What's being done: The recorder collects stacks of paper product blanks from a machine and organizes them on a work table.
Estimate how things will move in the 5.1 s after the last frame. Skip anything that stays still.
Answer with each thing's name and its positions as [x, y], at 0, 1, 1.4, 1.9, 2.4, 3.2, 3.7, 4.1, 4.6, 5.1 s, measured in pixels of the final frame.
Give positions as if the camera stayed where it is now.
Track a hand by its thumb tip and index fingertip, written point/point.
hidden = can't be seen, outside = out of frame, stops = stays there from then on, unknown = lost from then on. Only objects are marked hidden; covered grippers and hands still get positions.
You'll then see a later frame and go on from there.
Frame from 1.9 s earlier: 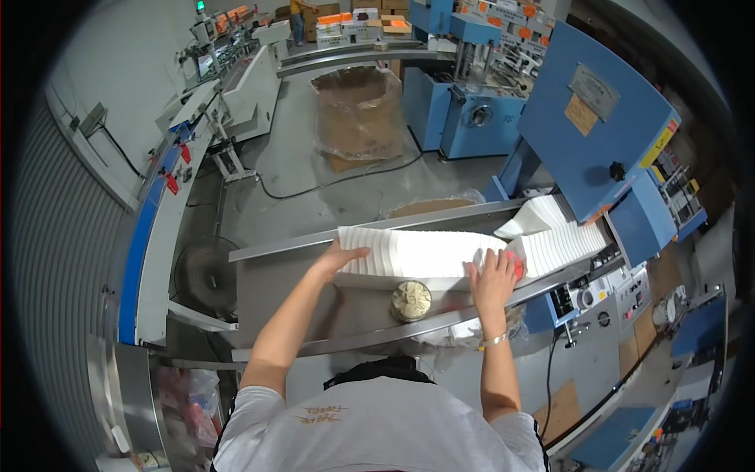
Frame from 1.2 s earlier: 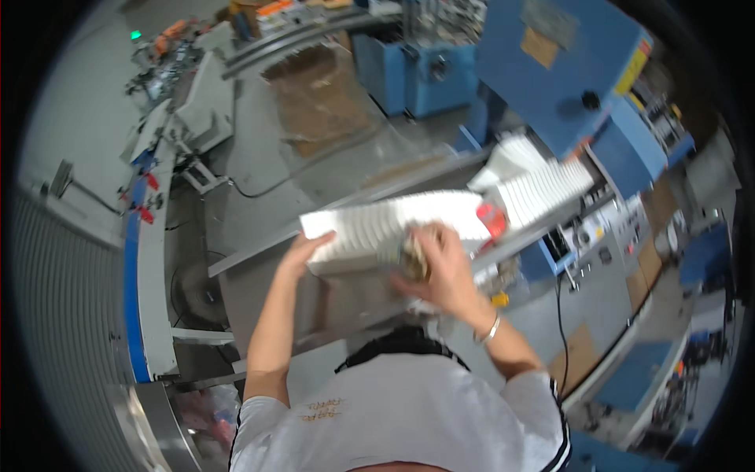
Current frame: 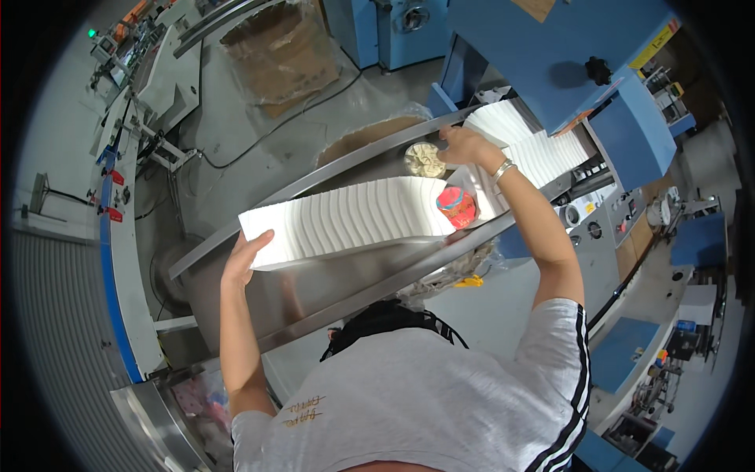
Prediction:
long stack of white napkins: [344, 219] [342, 221] [342, 221] [343, 223] [341, 222] [270, 288] [262, 295] [248, 307] [165, 417] [167, 448]
can with gold top: [423, 162] [423, 162] [423, 162] [443, 152] [456, 149] [456, 149] [456, 149] [456, 149] hidden hidden
left hand: [270, 234]/[260, 220] [271, 232]/[261, 219] [272, 230]/[262, 217] [269, 233]/[259, 220] [270, 229]/[263, 217] [213, 305]/[210, 289] [220, 297]/[228, 285] [227, 307]/[225, 285] [176, 407]/[168, 391] [179, 459]/[190, 457]
right hand: [435, 154]/[437, 132] [492, 131]/[492, 127] [463, 130]/[476, 116] [436, 147]/[449, 124] [421, 204]/[441, 207] [361, 222]/[359, 227] [346, 234]/[350, 232] [311, 280]/[315, 255] [180, 340]/[173, 308] [149, 414]/[150, 405]

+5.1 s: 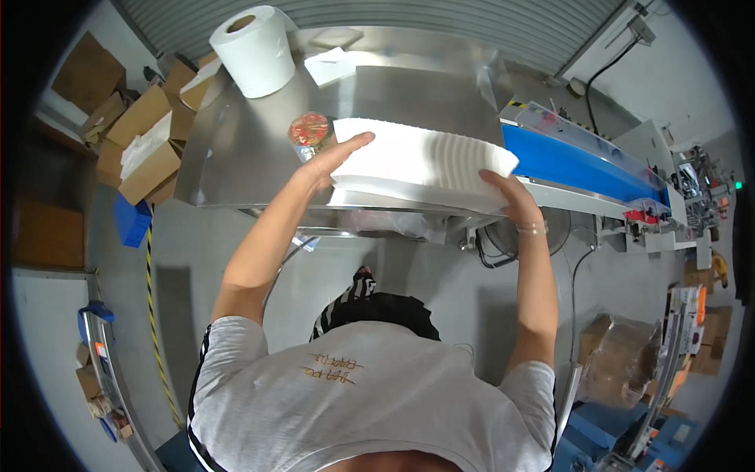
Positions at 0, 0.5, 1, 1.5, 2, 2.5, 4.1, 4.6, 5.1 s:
long stack of white napkins: [421, 164] [423, 155] [437, 159] [430, 157] [415, 150] stops
white napkin bundle: hidden hidden hidden hidden [577, 129] [546, 145] [657, 151] [657, 151] hidden
white napkin bundle: hidden hidden hidden hidden hidden hidden [606, 124] [564, 154] [655, 151]
white napkin bundle: hidden hidden hidden hidden hidden hidden hidden [563, 131] [539, 153]
left hand: [375, 143]/[356, 141] [361, 139]/[329, 118] [455, 207]/[451, 201] [503, 177]/[502, 156] [501, 179]/[506, 165] [488, 178]/[490, 153] [482, 183]/[487, 165] [474, 180]/[479, 162] [468, 176]/[467, 158]
right hand: [488, 175]/[485, 164] [490, 167]/[483, 155] [513, 162]/[496, 161] [498, 165]/[491, 154] [507, 169]/[500, 155] [522, 141]/[521, 146] [504, 170]/[499, 147] [552, 152]/[563, 147] [517, 142]/[510, 148]

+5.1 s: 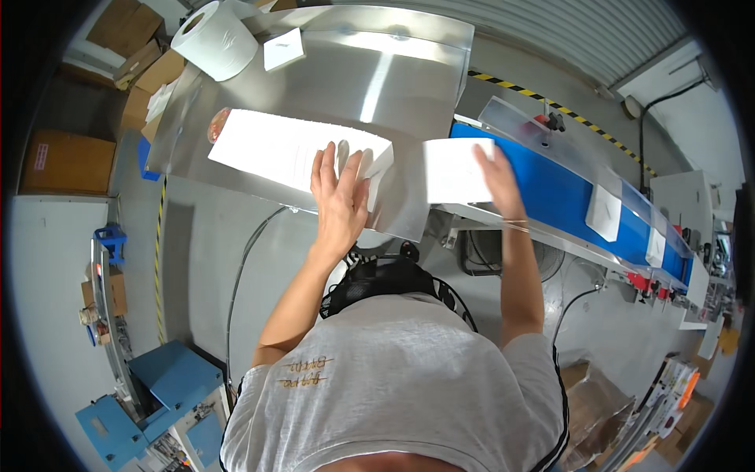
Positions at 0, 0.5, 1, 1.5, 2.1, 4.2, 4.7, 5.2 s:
white napkin bundle: [458, 171] [578, 199] [578, 199] [578, 199] [578, 199] hidden hidden hidden
white napkin bundle: hidden [385, 165] [506, 164] [567, 188] [567, 188] hidden hidden hidden
white napkin bundle: hidden hidden hidden [381, 163] [541, 180] hidden hidden hidden
white napkin bundle: hidden hidden hidden hidden [348, 145] [616, 191] stops
white napkin bundle: hidden hidden hidden hidden hidden [472, 160] [541, 178] [541, 178]
white napkin bundle: hidden hidden hidden hidden hidden hidden [338, 155] [525, 170]
left hand: [363, 185]/[363, 165] [361, 187]/[371, 171] [347, 180]/[351, 158] [352, 183]/[356, 166] [343, 185]/[349, 166] [313, 179]/[315, 157] [320, 177]/[318, 156] [311, 178]/[315, 159]
right hand: [477, 148]/[474, 153] [420, 177]/[420, 145] [521, 150]/[531, 159] [394, 167]/[390, 150] [422, 169]/[426, 138] [488, 151]/[499, 156] [363, 167]/[361, 143] [479, 149]/[498, 136]

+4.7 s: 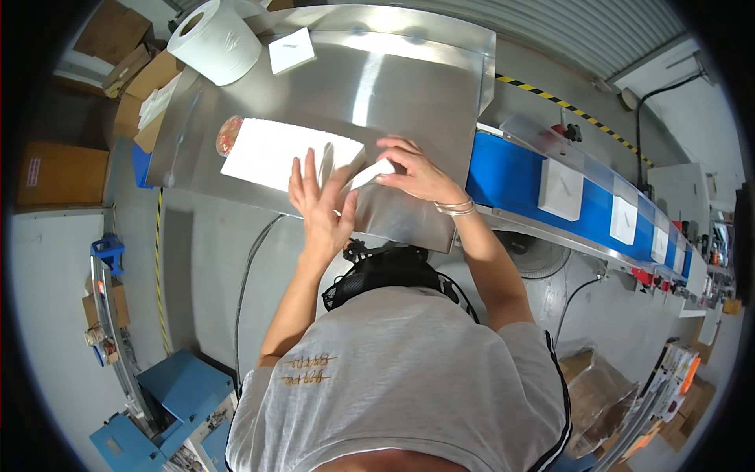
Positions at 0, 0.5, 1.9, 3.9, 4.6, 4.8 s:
white napkin bundle: [372, 173] [540, 177] [644, 233] hidden hidden hidden
white napkin bundle: hidden hidden [484, 158] [636, 246] [636, 246] hidden
white napkin bundle: hidden hidden hidden [525, 182] [592, 212] [592, 212]
white napkin bundle: hidden hidden hidden [238, 174] [491, 163] [637, 234]
left hand: [345, 193]/[343, 172] [334, 193]/[339, 174] [314, 184]/[313, 165] [296, 184]/[301, 165] [285, 178]/[286, 159] [287, 183]/[292, 167]
right hand: [386, 179]/[382, 154] [497, 156]/[515, 143] [508, 164]/[522, 154] [483, 154]/[506, 140] [511, 156]/[521, 159] [380, 163]/[383, 131]

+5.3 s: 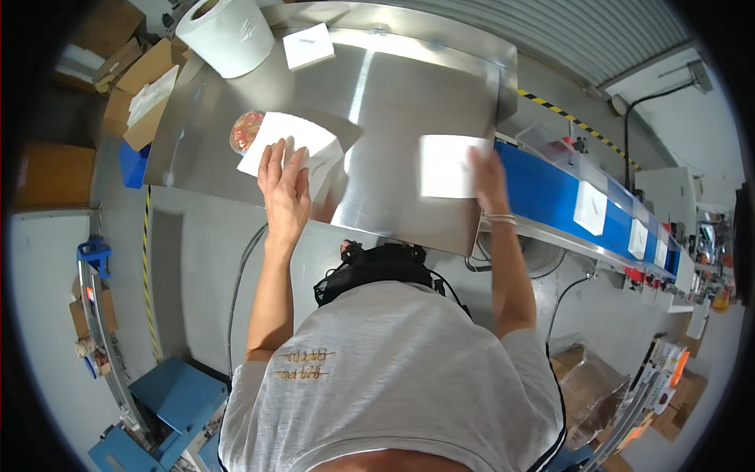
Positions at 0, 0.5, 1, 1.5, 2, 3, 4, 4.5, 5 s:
long stack of white napkins: [291, 146] [291, 146] [291, 146] [291, 146] [283, 140] [345, 146] [427, 159] [429, 163] [423, 162]
white napkin bundle: [452, 166] [611, 219] [611, 219] [611, 219] [611, 219] hidden hidden hidden hidden
white napkin bundle: hidden [330, 161] [486, 167] [561, 191] [561, 191] [561, 191] hidden hidden hidden
white napkin bundle: hidden hidden hidden [316, 151] [509, 174] [611, 217] [611, 217] hidden hidden
white napkin bundle: hidden hidden hidden hidden hidden [478, 170] [677, 259] stops
white napkin bundle: hidden hidden hidden hidden hidden hidden [498, 194] [578, 205] [625, 231]
left hand: [301, 173]/[303, 151] [311, 177]/[317, 160] [294, 164]/[298, 144] [299, 171]/[307, 154] [287, 164]/[289, 143] [331, 163]/[325, 135] [412, 193]/[417, 173] [402, 188]/[416, 165] [397, 183]/[412, 165]
right hand: [470, 157]/[471, 151] [376, 168]/[376, 135] [505, 164]/[504, 157] [343, 166]/[339, 138] [524, 175]/[537, 164] [485, 150]/[484, 162] [451, 182]/[448, 161] [573, 188]/[591, 189] [443, 169]/[445, 144]

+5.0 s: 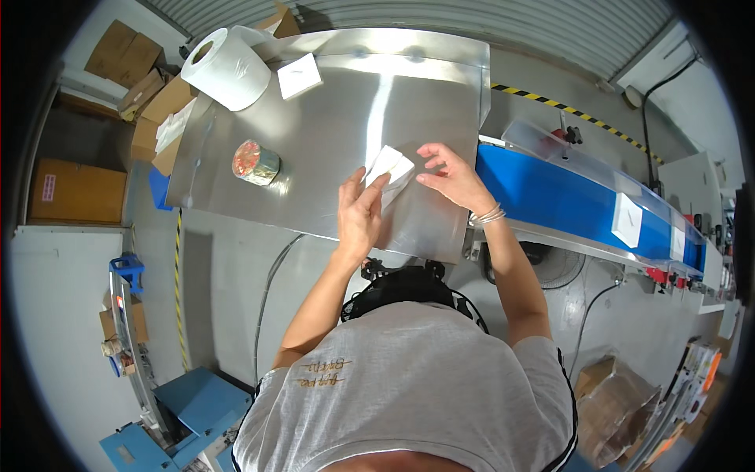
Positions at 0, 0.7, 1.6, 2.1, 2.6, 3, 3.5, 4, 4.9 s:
small square stack of printed napkins: [300, 77] [300, 77] [300, 77] [300, 77] [300, 77] [300, 77] [307, 75] [421, 80] [446, 78]
white napkin bundle: hidden [377, 168] [580, 196] [683, 234] [683, 234] [683, 234] [683, 234] hidden hidden
white napkin bundle: hidden hidden [478, 169] [523, 214] [596, 197] [644, 215] [644, 215] hidden hidden
left hand: [375, 196]/[385, 177] [371, 197]/[382, 178] [382, 199]/[399, 188] [474, 189]/[484, 183] [448, 203]/[452, 199] [392, 147]/[396, 140] [318, 96]/[305, 82] [425, 116]/[418, 90] [432, 108]/[433, 89]
right hand: [420, 178]/[420, 153] [403, 183]/[397, 165] [588, 190]/[605, 192] [511, 204]/[505, 200] [597, 202]/[616, 206] [521, 223]/[532, 209] [432, 233]/[436, 223] [421, 240]/[426, 231] [433, 243]/[439, 238]

